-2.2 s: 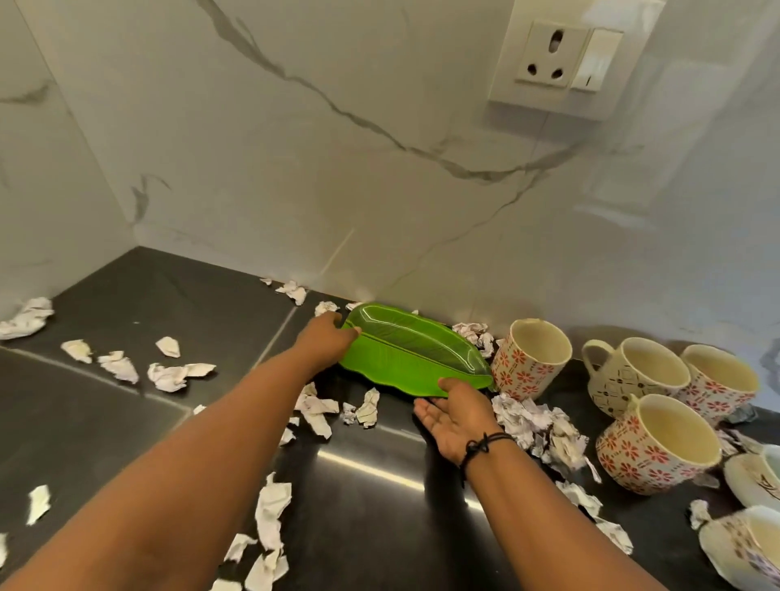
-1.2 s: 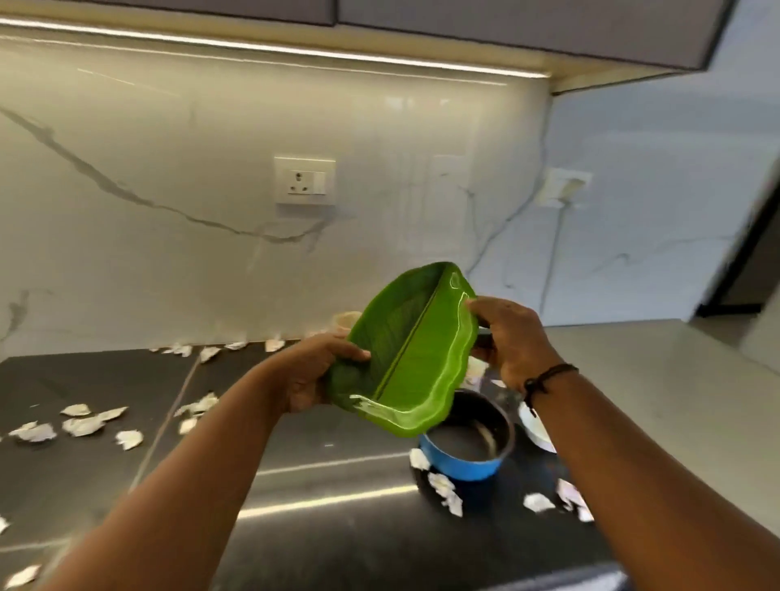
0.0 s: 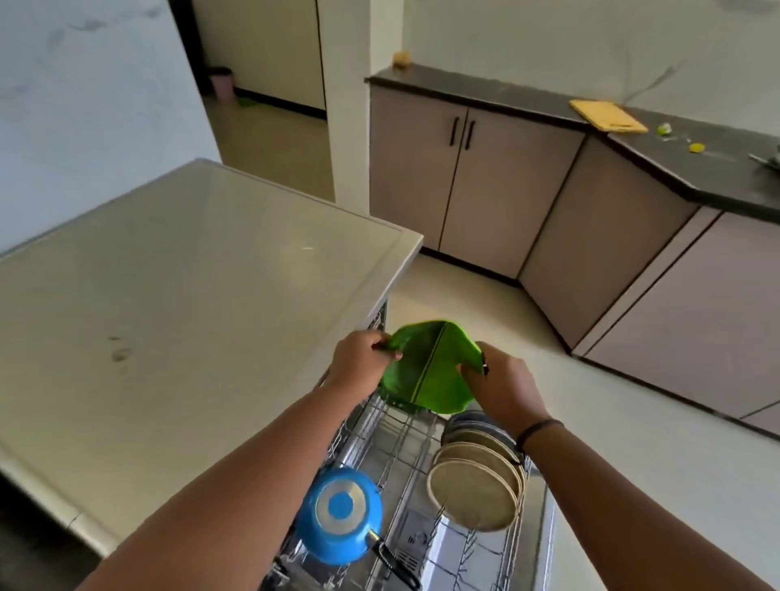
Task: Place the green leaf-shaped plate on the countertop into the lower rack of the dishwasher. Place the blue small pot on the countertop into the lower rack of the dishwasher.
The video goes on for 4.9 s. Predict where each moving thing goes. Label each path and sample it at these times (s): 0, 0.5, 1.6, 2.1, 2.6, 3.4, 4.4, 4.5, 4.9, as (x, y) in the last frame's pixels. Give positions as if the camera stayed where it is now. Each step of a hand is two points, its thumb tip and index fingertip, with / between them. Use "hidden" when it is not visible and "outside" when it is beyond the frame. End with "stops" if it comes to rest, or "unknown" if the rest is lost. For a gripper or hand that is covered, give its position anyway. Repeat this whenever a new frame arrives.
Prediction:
green leaf-shaped plate: (429, 366) (427, 415) (399, 395) stops
left hand: (401, 354)/(398, 353) (409, 397)/(408, 391) (386, 385)/(382, 382) (388, 410)/(376, 402) (365, 537)/(343, 519) unknown
right hand: (461, 368)/(458, 359) (448, 414)/(448, 412) (422, 399)/(421, 395) (427, 417)/(430, 400) (398, 552)/(390, 507) unknown

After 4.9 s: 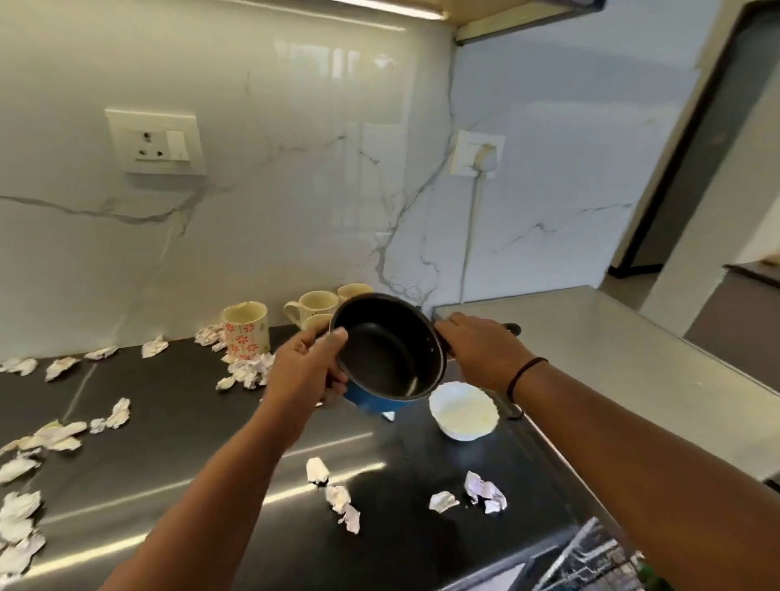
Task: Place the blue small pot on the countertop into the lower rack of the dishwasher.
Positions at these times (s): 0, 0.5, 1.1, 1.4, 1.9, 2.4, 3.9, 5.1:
small blue pot with black handle: (386, 351) (719, 335) outside outside outside outside outside outside
left hand: (340, 330)/(348, 327) (671, 394)/(714, 441) outside outside outside outside outside outside
right hand: (452, 352)/(436, 340) (730, 446)/(723, 418) outside outside outside outside outside outside

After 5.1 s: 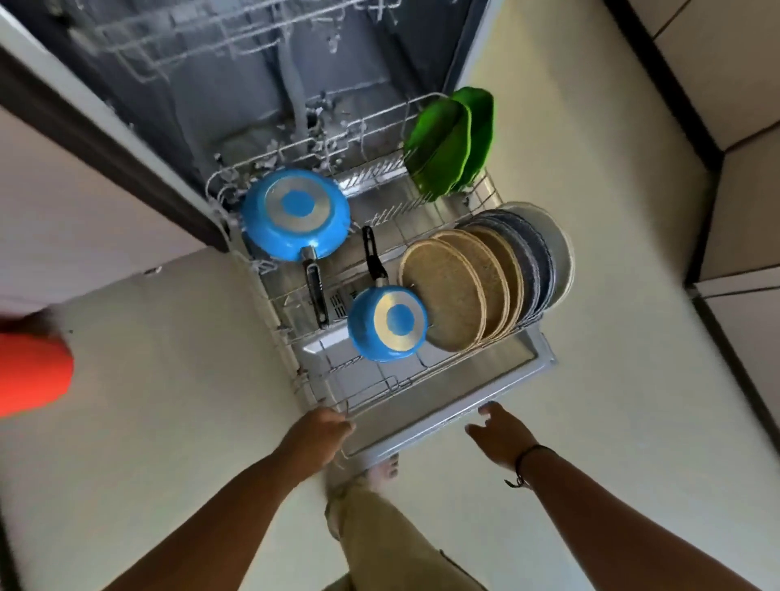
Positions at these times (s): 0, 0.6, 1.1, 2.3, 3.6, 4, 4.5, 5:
lower dishwasher rack: (378, 256) (378, 256) (378, 256) (319, 134) stops
upper dishwasher rack: (232, 30) (232, 30) (232, 30) (232, 30) outside (314, 30) (351, 109) (375, 148)
left hand: (351, 415)/(347, 420) (341, 485)/(348, 487) (397, 432)/(389, 431) (309, 250)/(306, 235) (289, 32)/outside (357, 169)/(348, 190) (405, 257)/(408, 267) (445, 335)/(423, 302)
right hand: (467, 425)/(479, 413) (515, 407)/(511, 411) (537, 361)/(527, 353) (408, 192)/(406, 174) outside (421, 139)/(433, 155) (483, 218)/(480, 228) (523, 271)/(500, 258)

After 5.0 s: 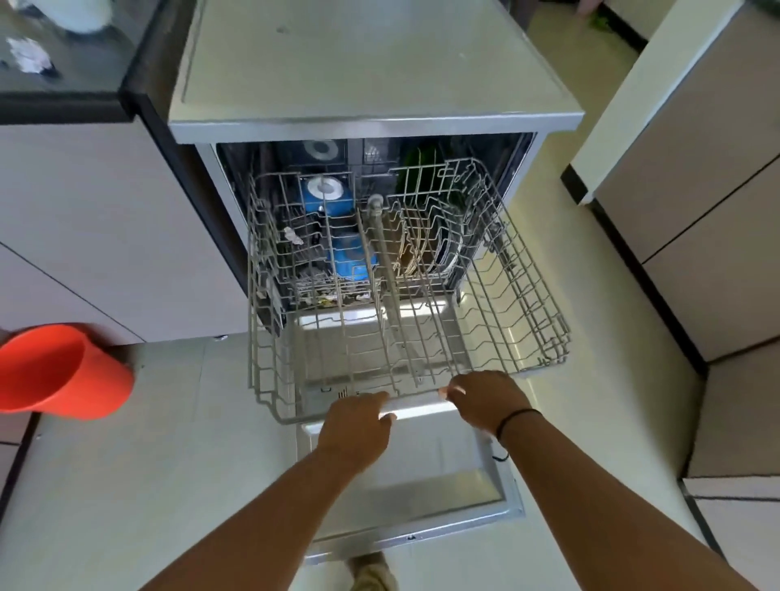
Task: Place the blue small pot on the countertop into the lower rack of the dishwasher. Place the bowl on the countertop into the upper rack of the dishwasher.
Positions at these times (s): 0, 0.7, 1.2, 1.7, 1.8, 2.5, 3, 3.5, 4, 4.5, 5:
upper dishwasher rack: (396, 292) (387, 277) stops
white scalloped bowl: (73, 12) (73, 12) (73, 12) (73, 12) (73, 12) outside outside (452, 217) (451, 305) (454, 310) (474, 294)
left hand: (392, 409)/(387, 388) (227, 449)/(226, 393) outside outside outside outside outside (308, 224)/(337, 227) (316, 276)/(321, 275) (321, 287)/(327, 288) (329, 287)/(337, 288)
right hand: (452, 384)/(445, 376) (300, 482)/(331, 408) outside outside outside outside outside (495, 188)/(462, 217) (428, 290)/(470, 311) (446, 290)/(488, 321) (458, 277)/(501, 308)

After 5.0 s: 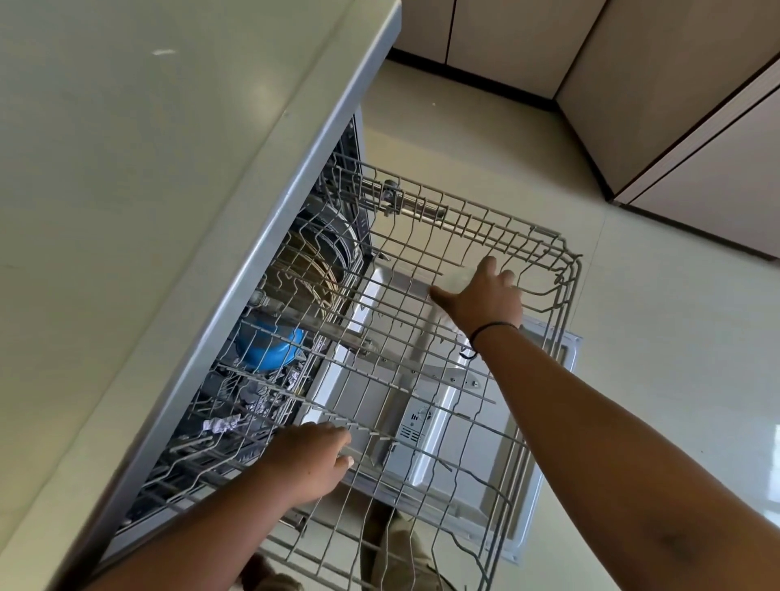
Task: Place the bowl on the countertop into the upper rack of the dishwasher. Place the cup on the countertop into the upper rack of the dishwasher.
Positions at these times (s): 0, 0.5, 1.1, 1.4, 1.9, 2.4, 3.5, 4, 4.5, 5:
white scalloped bowl: (461, 288) (461, 302) (463, 307) (470, 320) stops
small white cup with floral band: outside outside outside outside outside outside hidden hidden (460, 531) (430, 572)
left hand: (356, 448)/(352, 430) (354, 457)/(349, 440) (364, 452)/(359, 434) (372, 464)/(371, 435) outside unknown
right hand: (431, 290)/(487, 270) (435, 311)/(484, 284) (443, 321)/(485, 296) (438, 397)/(478, 355) outside unknown

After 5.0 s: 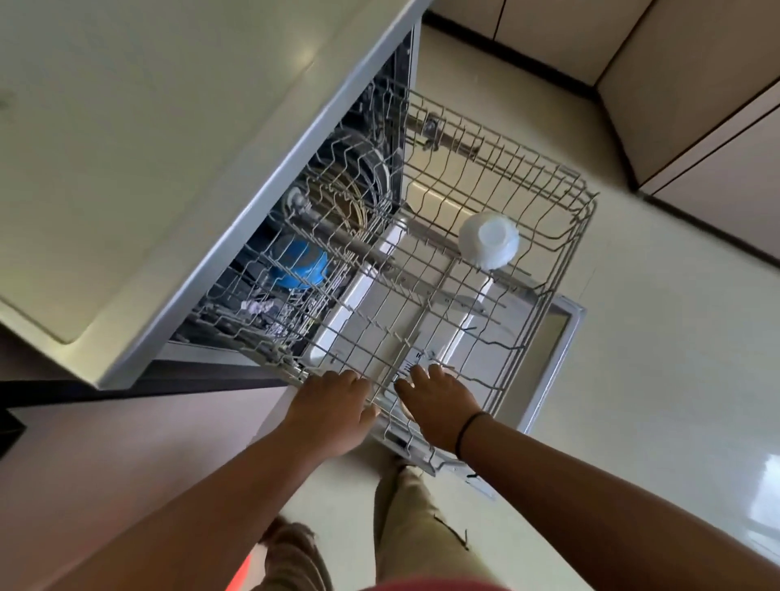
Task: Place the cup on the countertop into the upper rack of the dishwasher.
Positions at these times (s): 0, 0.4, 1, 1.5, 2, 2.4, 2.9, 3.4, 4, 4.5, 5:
small white cup with floral band: (439, 391) (425, 400) (406, 411) stops
small rounded white cup with bluish inside: outside outside outside outside outside outside outside outside (459, 320) (392, 343) (359, 374)
left hand: (376, 403)/(367, 387) (376, 405)/(354, 395) (319, 441)/(319, 393) outside outside outside outside outside (311, 406)/(326, 364) (236, 258)/(239, 166) (244, 239)/(246, 147)
right hand: (429, 404)/(404, 377) (415, 414)/(384, 385) (380, 362)/(382, 289) outside outside outside outside unknown

